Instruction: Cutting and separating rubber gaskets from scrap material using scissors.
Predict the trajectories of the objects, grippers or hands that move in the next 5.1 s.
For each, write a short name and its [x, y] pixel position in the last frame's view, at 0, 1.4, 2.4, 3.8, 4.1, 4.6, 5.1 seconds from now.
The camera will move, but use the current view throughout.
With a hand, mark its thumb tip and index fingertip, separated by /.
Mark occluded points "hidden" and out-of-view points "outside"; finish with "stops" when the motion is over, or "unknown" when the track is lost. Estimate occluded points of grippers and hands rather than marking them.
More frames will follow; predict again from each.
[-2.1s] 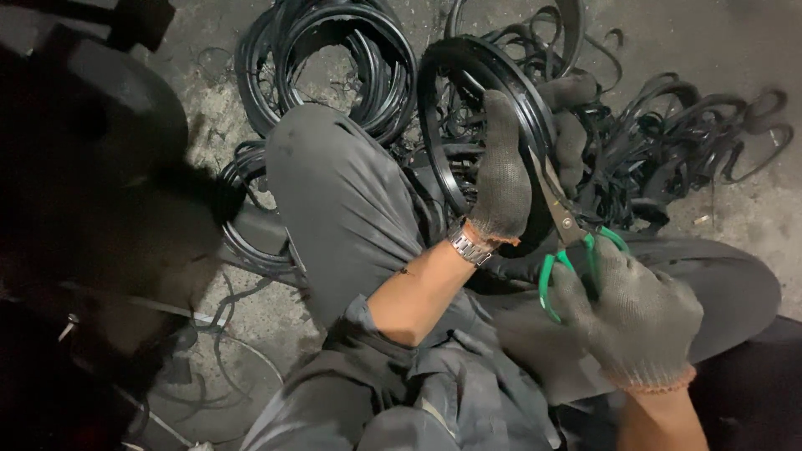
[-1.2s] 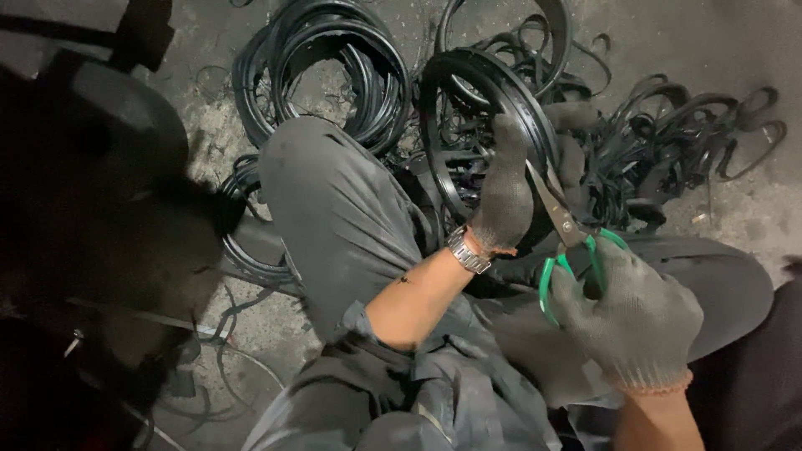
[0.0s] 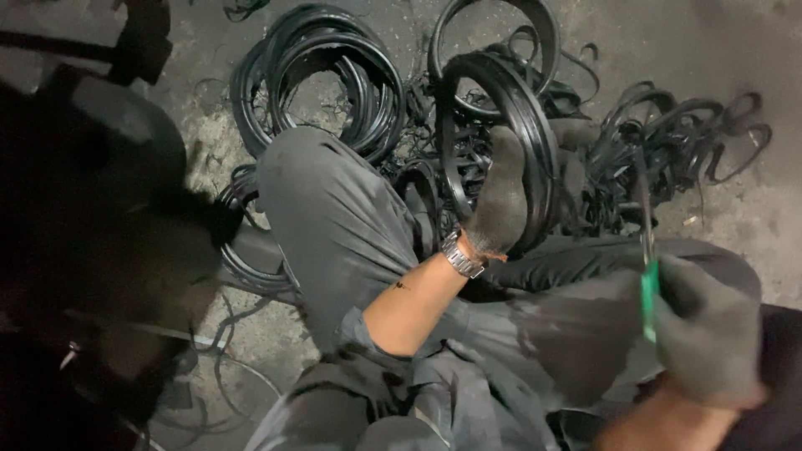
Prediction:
black rubber gasket ring: [499, 153] [462, 153] [469, 157] [481, 156] [486, 157] [505, 161] [485, 174]
green-handled scissors: [648, 244] [545, 265] [545, 251] [553, 230] [625, 227] [582, 199] [562, 248]
left hand: [493, 133]/[587, 141] [439, 108]/[534, 100] [446, 98]/[548, 98] [485, 117]/[571, 124] [482, 124]/[581, 126] [490, 124]/[569, 130] [420, 98]/[522, 111]
right hand: [640, 282]/[653, 255] [531, 306]/[559, 279] [542, 307]/[554, 276] [547, 272]/[580, 249] [620, 235]/[600, 222] [557, 227]/[571, 201] [549, 279]/[563, 254]

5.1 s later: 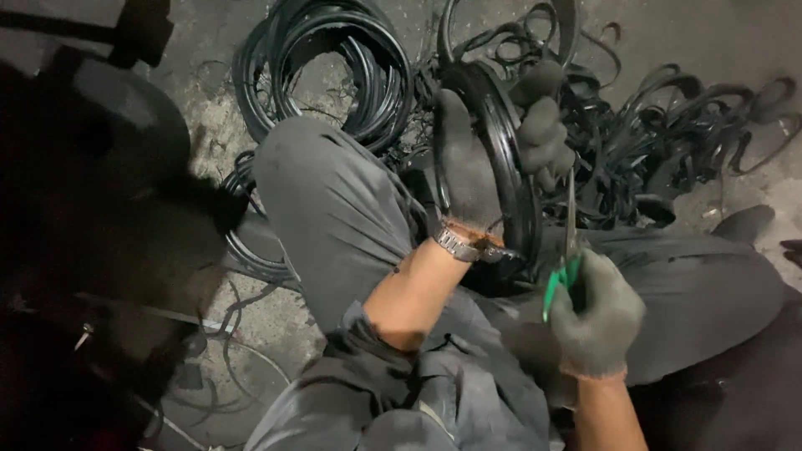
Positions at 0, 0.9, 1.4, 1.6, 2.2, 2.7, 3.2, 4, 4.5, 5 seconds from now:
black rubber gasket ring: [489, 169] [461, 145] [460, 141] [466, 143] [474, 141] [474, 150] [471, 153] [472, 149] [484, 150] [487, 153]
green-handled scissors: [570, 244] [531, 254] [541, 253] [542, 253] [544, 237] [544, 245] [546, 236] [544, 240] [559, 227] [556, 245]
left hand: [421, 91]/[527, 104] [418, 85]/[521, 68] [409, 168]/[474, 158] [393, 171]/[455, 162] [375, 165]/[443, 159] [448, 91]/[554, 80] [448, 92]/[558, 82] [455, 97]/[561, 96] [485, 106]/[585, 114] [481, 116]/[595, 114]
right hand: [556, 276]/[571, 251] [523, 285]/[560, 263] [535, 282]/[567, 267] [537, 285]/[568, 265] [534, 269]/[574, 249] [528, 276]/[568, 259] [537, 272]/[572, 259] [539, 280]/[565, 255] [549, 268]/[584, 258] [542, 289]/[585, 266]

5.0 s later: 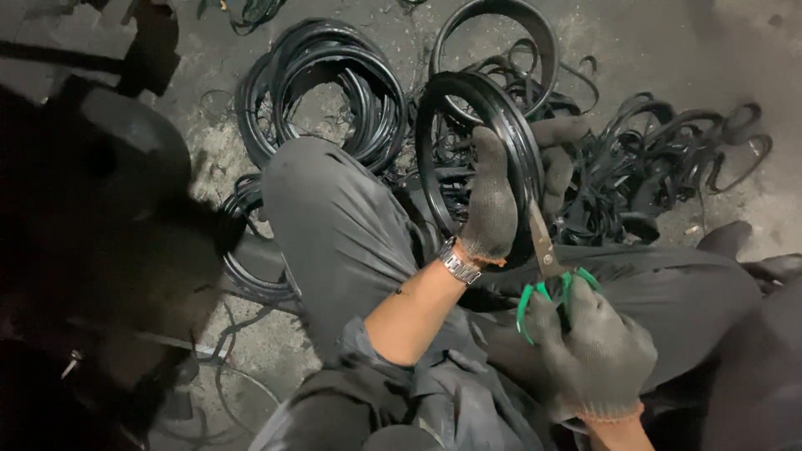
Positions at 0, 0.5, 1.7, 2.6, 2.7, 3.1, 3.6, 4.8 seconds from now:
black rubber gasket ring: [481, 170] [481, 166] [498, 185] [499, 180] [495, 181] [489, 164] [505, 202] [456, 189]
green-handled scissors: [548, 259] [559, 226] [717, 250] [539, 250] [532, 247] [537, 238] [530, 197] [522, 234]
left hand: [475, 136]/[580, 136] [496, 149]/[586, 158] [479, 124]/[586, 142] [498, 148]/[573, 143] [485, 146]/[566, 139] [484, 141]/[553, 132] [483, 134]/[547, 135] [415, 107]/[492, 111]
right hand: [536, 303]/[577, 279] [546, 270]/[579, 259] [717, 272]/[715, 268] [521, 283]/[567, 268] [520, 282]/[569, 265] [535, 269]/[569, 259] [521, 239]/[542, 204] [516, 273]/[535, 247]

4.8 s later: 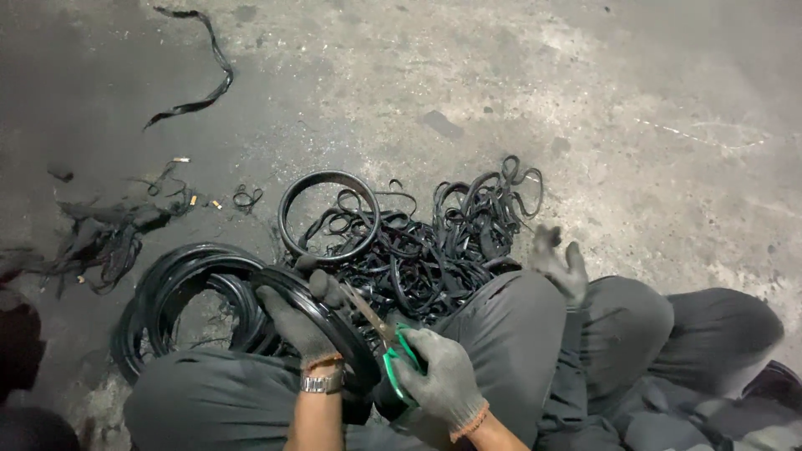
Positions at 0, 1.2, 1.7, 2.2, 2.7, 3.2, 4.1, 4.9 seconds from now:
green-handled scissors: [383, 332] [419, 373] [409, 365] [400, 343] [417, 369] [415, 362] [407, 355] [406, 353]
left hand: [255, 289]/[311, 262] [261, 289]/[320, 260] [268, 286]/[326, 257] [281, 283]/[340, 258] [272, 286]/[328, 259] [268, 288]/[325, 259] [266, 288]/[326, 261] [277, 284]/[338, 260]
right hand: [394, 365]/[401, 335] [428, 406]/[438, 368] [415, 399]/[430, 361] [411, 371]/[424, 343] [421, 403]/[438, 363] [425, 396]/[436, 357] [417, 384]/[430, 353] [417, 380]/[429, 349]

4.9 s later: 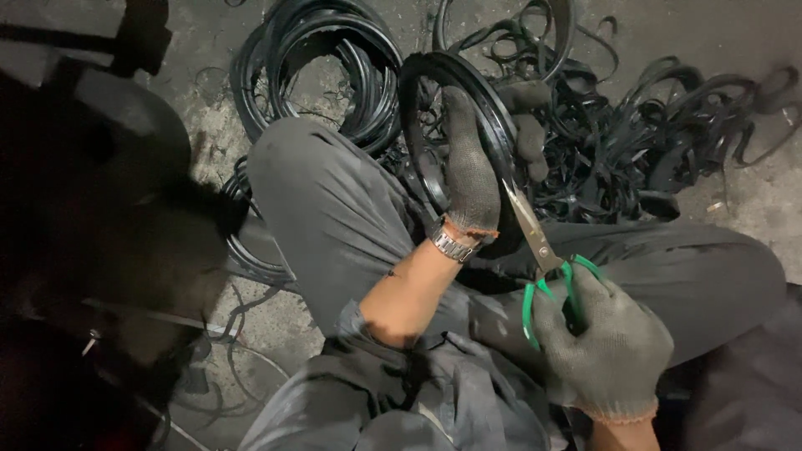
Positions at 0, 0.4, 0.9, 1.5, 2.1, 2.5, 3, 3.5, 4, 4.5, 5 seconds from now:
black rubber gasket ring: [462, 154] [462, 157] [469, 151] [480, 149] [502, 155] [472, 172] [453, 137] [454, 141] stops
green-handled scissors: [544, 253] [547, 248] [552, 236] [582, 208] [574, 198] [535, 211] [546, 265] [540, 255] [539, 251] [530, 251] [536, 239]
left hand: [456, 89]/[541, 98] [456, 95]/[548, 100] [472, 102]/[563, 111] [500, 119]/[582, 139] [486, 112]/[564, 135] [404, 64]/[505, 38] [418, 84]/[508, 64] [432, 72]/[525, 60] [437, 66]/[537, 65] [440, 71]/[538, 69] [437, 68]/[539, 62]
right hand: [543, 288]/[573, 264] [543, 285]/[574, 262] [553, 282]/[571, 265] [592, 237]/[612, 213] [569, 227]/[589, 195] [511, 258]/[529, 218] [539, 294]/[563, 275] [529, 292]/[567, 262] [533, 286]/[567, 258] [524, 285]/[556, 257] [527, 277]/[565, 251]

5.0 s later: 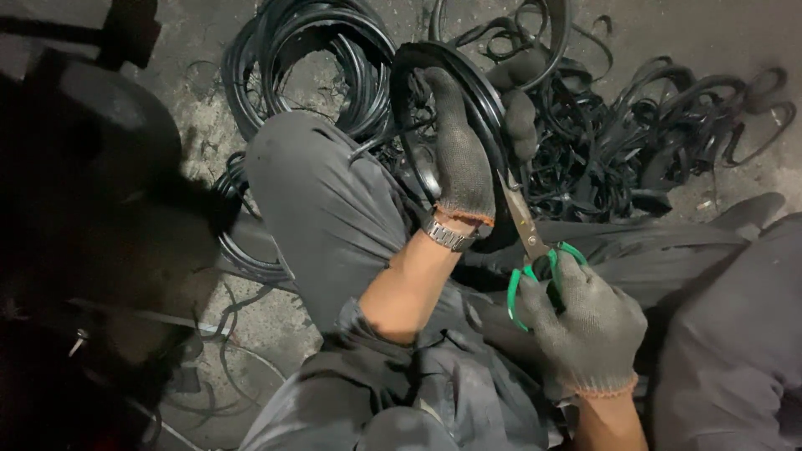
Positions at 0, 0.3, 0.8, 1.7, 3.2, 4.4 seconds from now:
black rubber gasket ring: [455, 147] [455, 146] [453, 147] [451, 149] [470, 144] [494, 128]
green-handled scissors: [533, 242] [533, 241] [528, 240] [532, 234] [538, 218] [547, 208]
left hand: [434, 71]/[536, 65] [438, 74]/[533, 67] [433, 80]/[533, 72] [420, 75]/[532, 67] [478, 81]/[570, 98] [480, 80]/[550, 125]
right hand: [524, 280]/[561, 253] [527, 279]/[559, 249] [515, 276]/[554, 249] [524, 274]/[559, 244] [540, 249]/[565, 237] [541, 242]/[548, 230]

